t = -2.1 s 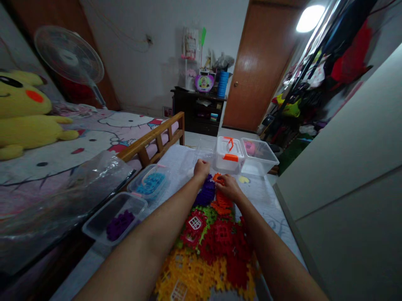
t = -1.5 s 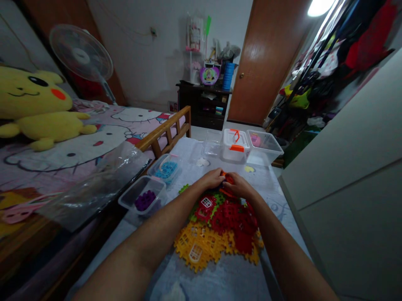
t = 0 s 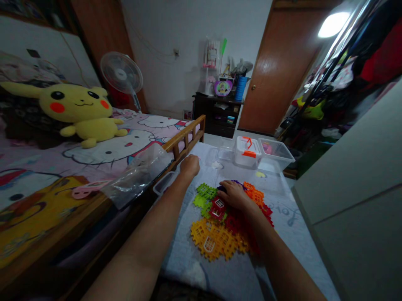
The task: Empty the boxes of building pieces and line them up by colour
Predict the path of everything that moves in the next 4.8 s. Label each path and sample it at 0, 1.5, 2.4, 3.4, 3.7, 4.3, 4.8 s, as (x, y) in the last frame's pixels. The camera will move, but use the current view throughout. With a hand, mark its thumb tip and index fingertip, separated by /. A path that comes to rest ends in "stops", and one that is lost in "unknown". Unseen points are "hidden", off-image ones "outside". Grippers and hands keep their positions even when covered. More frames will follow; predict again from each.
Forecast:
small clear box with pink latches: (181, 166) (224, 189) (225, 191) (222, 189) (223, 188) (229, 193) (222, 183)
clear lid with white handle: hidden (225, 186) (225, 187) (224, 185) (242, 180) (251, 190) (257, 190)
bunch of blue building pieces: hidden (225, 188) (225, 189) (224, 188) (225, 187) (237, 193) (235, 190)
left hand: (196, 163)/(199, 161) (210, 178)/(213, 181) (209, 179)/(212, 182) (219, 204)/(208, 169) (220, 201)/(210, 169) (222, 196)/(236, 182) (217, 189)/(229, 174)
right hand: (218, 192)/(218, 185) (241, 183)/(236, 188) (242, 184)/(239, 188) (233, 185)/(229, 184) (254, 180)/(249, 180) (262, 192)/(258, 191) (267, 191)/(263, 188)

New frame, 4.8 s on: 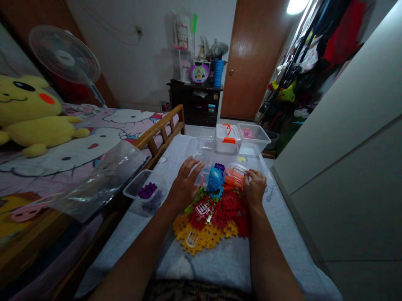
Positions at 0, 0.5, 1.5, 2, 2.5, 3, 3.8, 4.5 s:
small clear box with pink latches: (201, 173) (201, 172) (205, 178) (204, 177) (207, 180) (204, 180) (205, 178) (208, 178)
clear lid with white handle: (237, 175) (235, 170) (207, 175) (207, 174) (208, 177) (205, 178) (206, 175) (209, 174)
left hand: (196, 180)/(206, 163) (196, 183)/(189, 161) unknown
right hand: (246, 174)/(243, 172) (249, 171)/(245, 168) (221, 175)/(214, 173) (221, 175)/(214, 172) (221, 173)/(224, 162) stops

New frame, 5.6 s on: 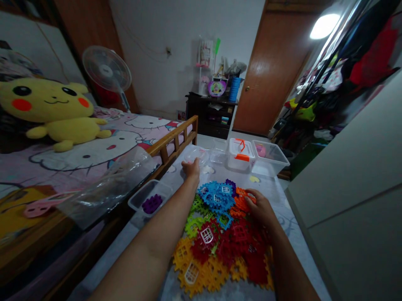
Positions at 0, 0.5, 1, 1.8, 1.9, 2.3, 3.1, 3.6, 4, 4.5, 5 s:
small clear box with pink latches: (197, 158) (196, 157) (198, 148) (202, 146) stops
clear lid with white handle: (197, 155) (196, 153) (198, 144) (202, 143) stops
clear lidless plastic tub: (150, 201) (150, 201) (150, 201) (150, 201) (150, 201) (150, 201) (141, 200) (162, 189) (202, 185) (226, 191) (236, 196)
bunch of purple building pieces: (152, 204) (152, 204) (152, 204) (152, 204) (152, 204) (152, 204) (159, 198) (163, 194) (202, 185) (225, 190) (223, 198)
left hand: (198, 160)/(186, 160) (200, 169)/(184, 156) (202, 157)/(189, 148) (205, 153)/(193, 144) (206, 153)/(194, 143) (204, 155)/(194, 144) (178, 199)/(182, 186) (176, 201)/(185, 189) (208, 197)/(216, 186) (207, 184)/(210, 178) (216, 192)/(219, 188)
right hand: (246, 196)/(243, 192) (225, 187)/(223, 183) (227, 189)/(225, 183) (227, 189)/(224, 183) (227, 189)/(224, 183) (227, 189)/(225, 183) (227, 188)/(225, 183) (232, 188)/(230, 181) (223, 207)/(219, 172) (240, 198)/(228, 174) (253, 194)/(249, 169)

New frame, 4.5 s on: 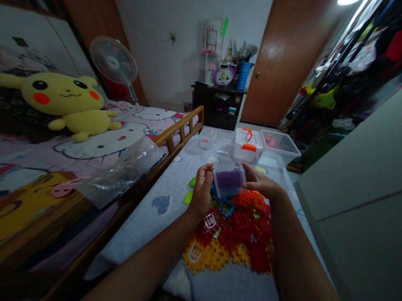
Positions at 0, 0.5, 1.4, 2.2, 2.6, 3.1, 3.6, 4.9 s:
clear lidless plastic tub: (229, 179) (239, 185) (208, 154) (195, 146) stops
bunch of purple building pieces: (229, 179) (226, 187) (223, 186) (221, 185) (216, 185) (215, 186) (227, 189) (222, 193)
left hand: (210, 172)/(213, 167) (219, 180)/(222, 177) (209, 164)/(196, 149) (202, 152)/(184, 138) (200, 153)/(183, 139) (201, 156)/(184, 143) (214, 196)/(211, 177) (212, 192)/(215, 183)
right hand: (243, 186)/(232, 163) (257, 183)/(254, 159) (236, 171)/(238, 155) (228, 184)/(227, 170) (221, 182)/(219, 173) (221, 188)/(219, 177) (245, 185)/(250, 176) (232, 191)/(233, 180)

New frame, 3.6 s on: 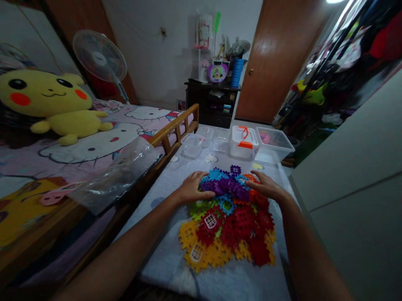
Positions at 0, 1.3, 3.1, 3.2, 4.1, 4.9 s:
pile of multicoloured building pieces: (227, 217) (225, 234) (220, 228) (220, 227) (219, 212) (222, 215)
left hand: (214, 195)/(210, 176) (212, 191)/(214, 181) (230, 219)/(221, 179) (230, 221)/(221, 177) (215, 249)/(218, 213) (234, 198)/(232, 183)
right hand: (244, 182)/(247, 173) (232, 189)/(232, 178) (232, 194)/(237, 176) (235, 187)/(241, 173) (229, 250)/(228, 215) (232, 194)/(230, 178)

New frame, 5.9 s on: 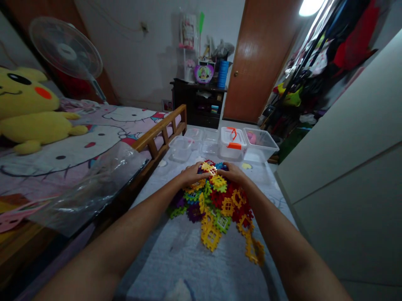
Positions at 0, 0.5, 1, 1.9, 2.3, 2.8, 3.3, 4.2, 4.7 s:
pile of multicoloured building pieces: (214, 199) (214, 204) (212, 205) (217, 210) (215, 211) (216, 210) (213, 208) stops
left hand: (211, 175)/(205, 166) (202, 178)/(197, 166) (194, 229)/(183, 190) (204, 212)/(188, 183) (185, 201)/(173, 175) (187, 172)/(183, 168) (209, 180)/(207, 172) (239, 260)/(244, 233) (232, 258)/(234, 254)
right hand: (216, 171)/(220, 167) (219, 181)/(218, 172) (212, 180)/(214, 175) (207, 194)/(201, 185) (214, 203)/(205, 201) (251, 206)/(251, 192) (225, 214)/(232, 190) (252, 184)/(252, 193) unknown

